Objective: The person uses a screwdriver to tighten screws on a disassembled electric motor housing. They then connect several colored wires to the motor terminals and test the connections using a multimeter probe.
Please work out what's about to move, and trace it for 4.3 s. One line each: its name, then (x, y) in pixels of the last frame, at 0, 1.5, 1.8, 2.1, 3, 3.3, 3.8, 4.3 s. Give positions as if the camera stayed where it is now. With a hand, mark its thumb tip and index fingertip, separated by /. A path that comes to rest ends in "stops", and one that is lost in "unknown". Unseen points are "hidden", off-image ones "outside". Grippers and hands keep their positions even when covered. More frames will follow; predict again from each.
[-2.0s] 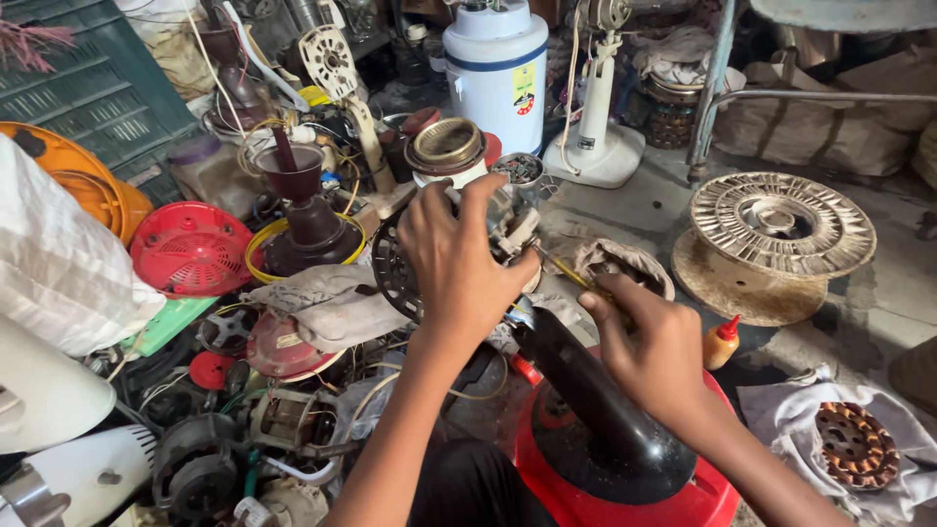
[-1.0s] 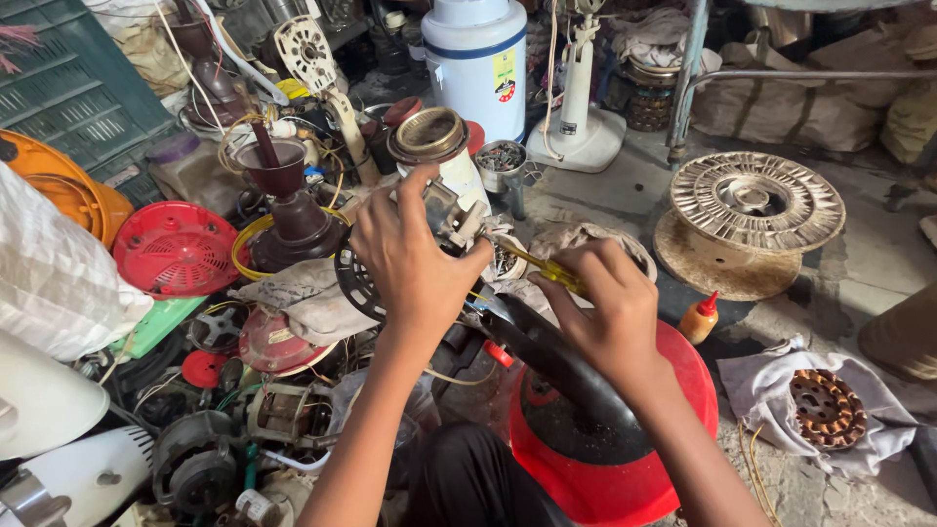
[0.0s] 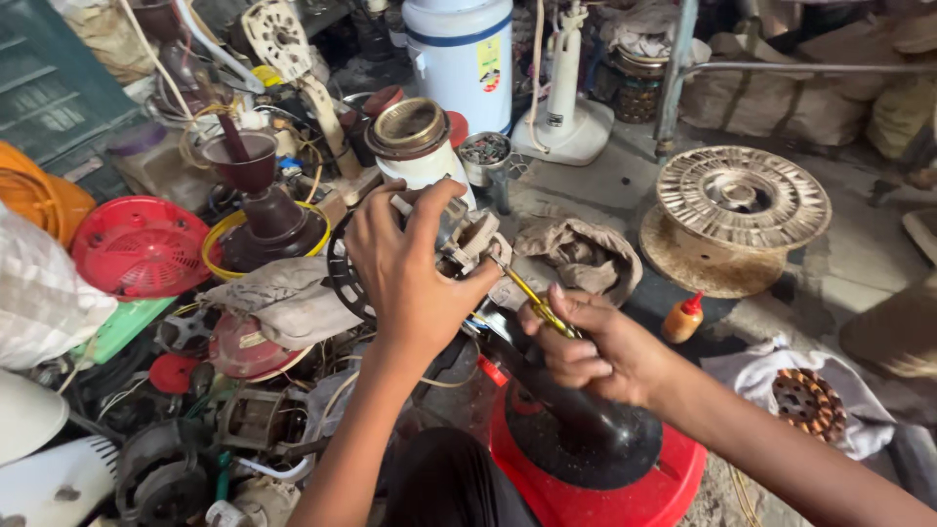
table fan with exposed motor and red-black base: (512, 344) (546, 353) (535, 343) (544, 340) (696, 411) (684, 404) (664, 383) (664, 383)
yellow-handled screwdriver: (542, 307) (572, 299) (561, 293) (553, 288) (687, 420) outside outside outside
left hand: (492, 258)/(458, 188) (519, 262)/(494, 191) (513, 255)/(485, 186) (518, 254)/(489, 187) (712, 376)/(764, 260) (623, 317)/(590, 235) (665, 441)/(665, 413) (683, 380)/(700, 383)
right hand: (558, 288)/(537, 328) (566, 312)/(582, 296) (559, 305)/(578, 291) (570, 298)/(559, 312) (644, 437)/(676, 407) outside/(690, 517) outside/(752, 506) (723, 395)/(712, 390)

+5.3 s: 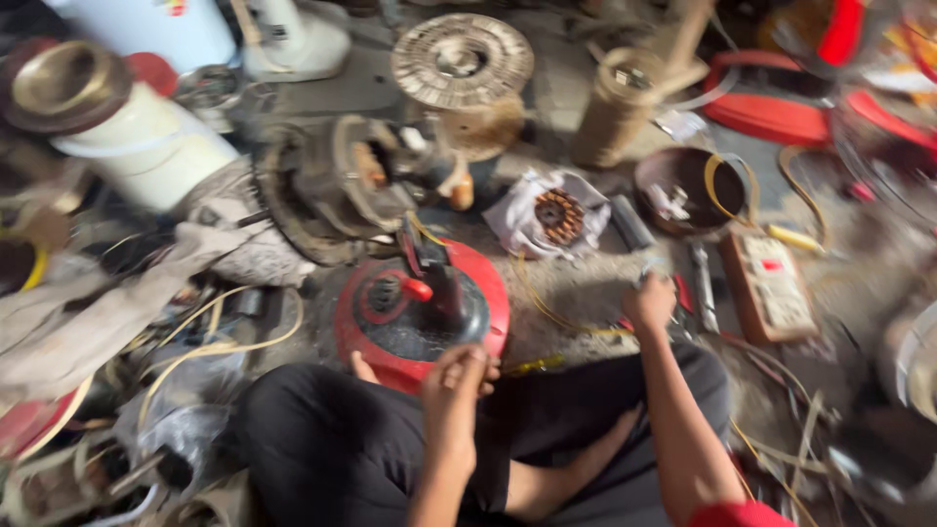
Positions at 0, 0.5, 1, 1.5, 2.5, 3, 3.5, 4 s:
white capacitor with blue leads: (646, 278) (475, 434) (471, 492) (438, 413) (437, 328) (447, 323) stops
left hand: (477, 350)/(486, 348) (487, 408)/(484, 405) (492, 408)/(486, 405) (457, 361)/(474, 354) (439, 270)/(448, 268) (442, 261)/(455, 258) (448, 254)/(457, 257) (455, 257)/(460, 256)
right hand: (633, 281)/(649, 268) (502, 420)/(500, 400) (516, 362)/(510, 368) (491, 274)/(488, 272) (467, 260)/(465, 257) (471, 262)/(474, 253) (470, 248)/(465, 226) (475, 256)/(468, 236)

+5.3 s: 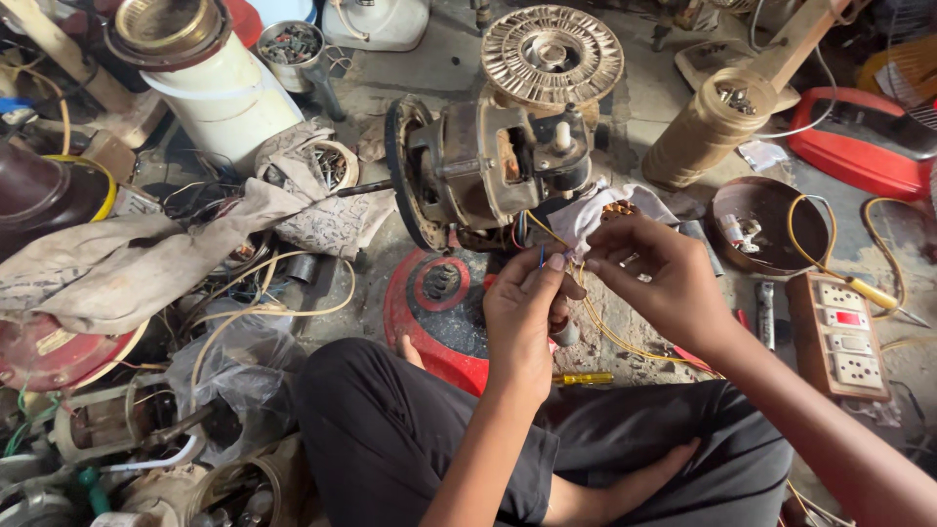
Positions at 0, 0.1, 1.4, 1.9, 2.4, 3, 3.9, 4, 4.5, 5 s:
white capacitor with blue leads: (565, 331) (569, 332) (566, 330) (563, 326) (558, 325) (534, 317) (537, 348) (535, 339) (537, 329) (539, 326)
left hand: (558, 261)/(563, 257) (562, 260)/(568, 258) (562, 264)/(566, 258) (562, 261)/(565, 256) (558, 263)/(564, 260) (519, 293)/(534, 276) (530, 279)/(524, 269) (534, 274)/(531, 265) (543, 268)/(544, 257) (542, 266)/(545, 255)
right hand: (596, 269)/(597, 245) (592, 263)/(591, 238) (586, 260)/(585, 249) (588, 262)/(585, 243) (588, 243)/(585, 262) (576, 262)/(573, 257) (548, 270)/(545, 263) (552, 267)/(549, 263) (562, 259)/(559, 257) (569, 266)/(574, 245)

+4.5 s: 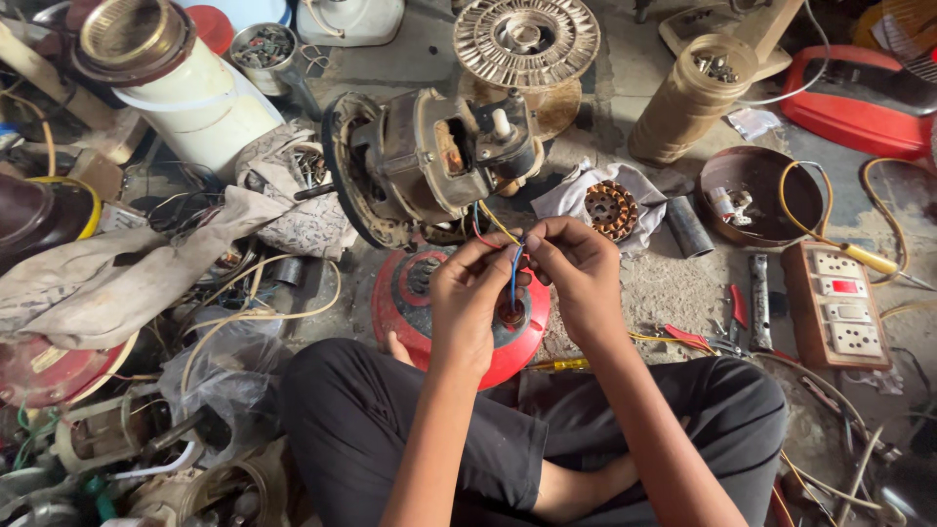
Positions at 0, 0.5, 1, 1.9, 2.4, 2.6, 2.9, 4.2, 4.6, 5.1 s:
white capacitor with blue leads: (511, 313) (511, 310) (507, 310) (504, 295) (506, 297) (506, 296) (510, 307) (499, 307) stops
left hand: (512, 252)/(513, 240) (511, 250)/(514, 239) (511, 247)/(516, 242) (514, 246)/(519, 243) (514, 247)/(521, 246) (513, 246)/(519, 245) (511, 246)/(513, 242) (511, 250)/(519, 241) (517, 258)/(518, 241) (514, 273)/(506, 238)
right hand: (532, 241)/(530, 239) (537, 248)/(539, 226) (540, 250)/(538, 228) (551, 244)/(549, 225) (539, 230)/(529, 240) (557, 239)/(552, 237) (551, 236)/(559, 222) (543, 244)/(542, 235) (543, 239)/(531, 242) (525, 251)/(526, 239)

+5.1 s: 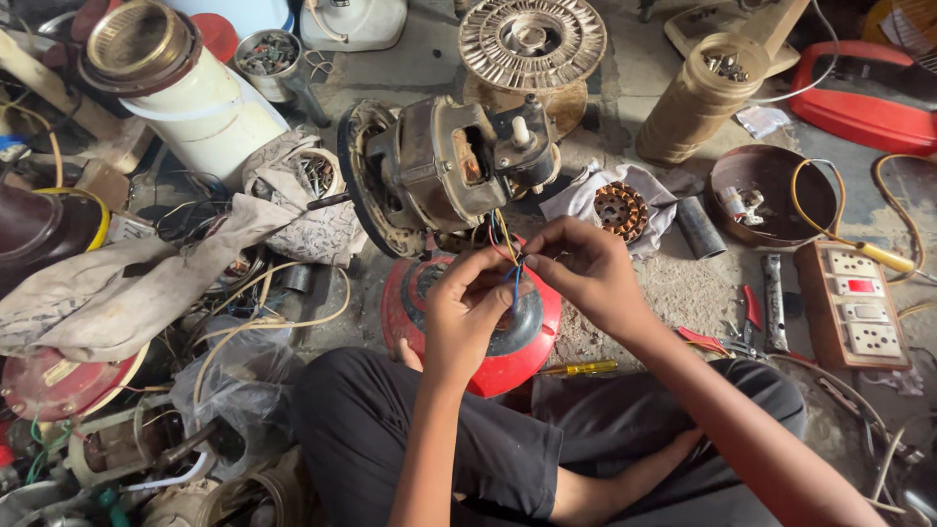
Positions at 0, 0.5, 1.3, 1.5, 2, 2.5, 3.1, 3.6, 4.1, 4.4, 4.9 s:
white capacitor with blue leads: (504, 318) (496, 297) (491, 302) (487, 304) (478, 309) stops
yellow twin test wire with plug: (700, 346) (700, 346) (700, 346) (700, 346) (700, 346) (700, 346) (700, 346) (658, 396) (678, 383) (835, 400) (769, 497)
left hand: (522, 285)/(513, 250) (495, 268)/(488, 256) (482, 259)/(464, 244) (486, 277)/(467, 260) (503, 390)/(505, 376) (497, 266)/(509, 269) (508, 398)/(518, 403) (639, 377)/(661, 375) (650, 322)/(670, 322) (884, 138)/(904, 156) (443, 316)/(438, 321)
right hand: (533, 262)/(534, 250) (521, 274)/(515, 270) (523, 251)/(540, 233) (534, 270)/(551, 250) (624, 454)/(623, 443) (607, 448)/(607, 438) (576, 320)/(593, 299) (647, 411)/(650, 405) (652, 387)/(668, 368) outside outside

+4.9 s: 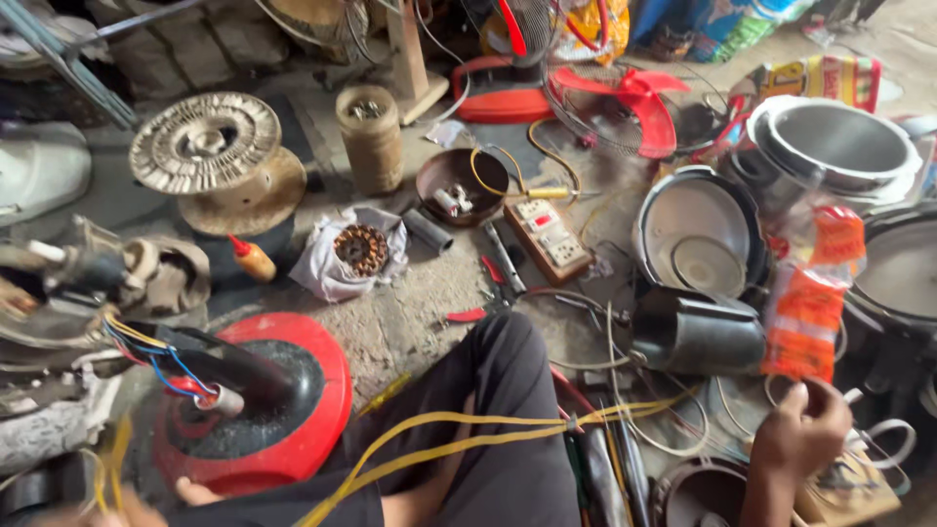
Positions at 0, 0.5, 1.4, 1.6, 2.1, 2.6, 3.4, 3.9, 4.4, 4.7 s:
yellow twin test wire with plug: (468, 432) (484, 427) (490, 424) (483, 424) (476, 423) (517, 434) (371, 483) (354, 473) stops
left hand: (135, 442)/(139, 449) (313, 483)/(313, 480) (321, 489)/(320, 483) (315, 487)/(314, 483) (320, 495)/(329, 490) (370, 473)/(379, 460) (168, 470)/(185, 478) (181, 445)/(190, 456) (180, 444)/(189, 453) (172, 448)/(183, 454)
right hand: (800, 392)/(803, 380) (597, 251)/(588, 241) (606, 251)/(613, 244) (592, 242)/(613, 233) (581, 242)/(618, 224) (395, 507)/(390, 490) (346, 360)/(331, 346) (325, 355)/(311, 341) (306, 354)/(292, 341) (304, 361)/(293, 349)

